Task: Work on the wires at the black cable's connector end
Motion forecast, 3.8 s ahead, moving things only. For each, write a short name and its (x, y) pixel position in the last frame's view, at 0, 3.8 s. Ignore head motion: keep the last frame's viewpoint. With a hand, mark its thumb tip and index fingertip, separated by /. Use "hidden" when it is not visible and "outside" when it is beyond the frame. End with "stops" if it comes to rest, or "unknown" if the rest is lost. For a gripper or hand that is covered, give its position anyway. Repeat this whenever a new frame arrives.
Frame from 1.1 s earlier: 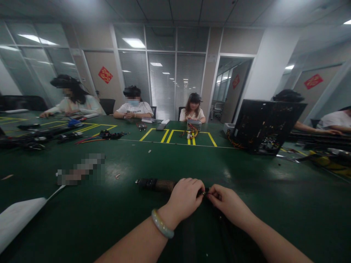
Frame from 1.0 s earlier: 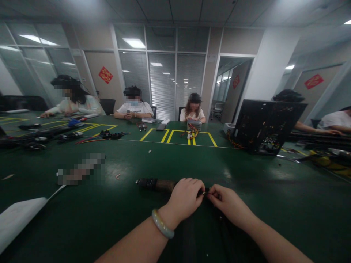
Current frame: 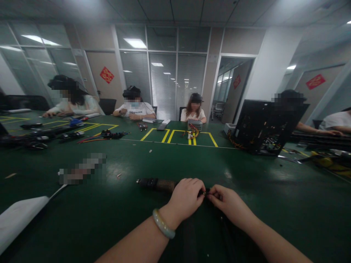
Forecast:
left hand: (203, 195)/(204, 192) (217, 220)/(218, 193)

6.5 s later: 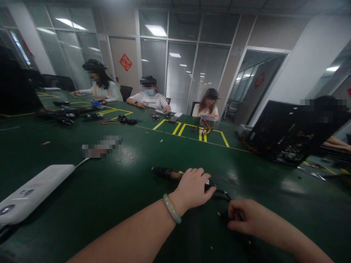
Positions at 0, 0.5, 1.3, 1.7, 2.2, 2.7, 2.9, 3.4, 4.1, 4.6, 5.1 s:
left hand: (216, 189)/(210, 179) (216, 200)/(214, 187) (215, 197)/(212, 186) (208, 186)/(210, 180) (212, 190)/(212, 185) (211, 191)/(211, 187) (210, 192)/(210, 189) (207, 191)/(208, 187) (208, 191)/(209, 187) (209, 192)/(210, 192) (212, 192)/(211, 191)
right hand: (231, 227)/(230, 223) (224, 193)/(227, 199) (221, 197)/(223, 201) (218, 196)/(219, 200) (222, 192)/(224, 197) (222, 194)/(224, 198) (221, 195)/(223, 200) (219, 195)/(221, 200) (216, 195)/(215, 198) stops

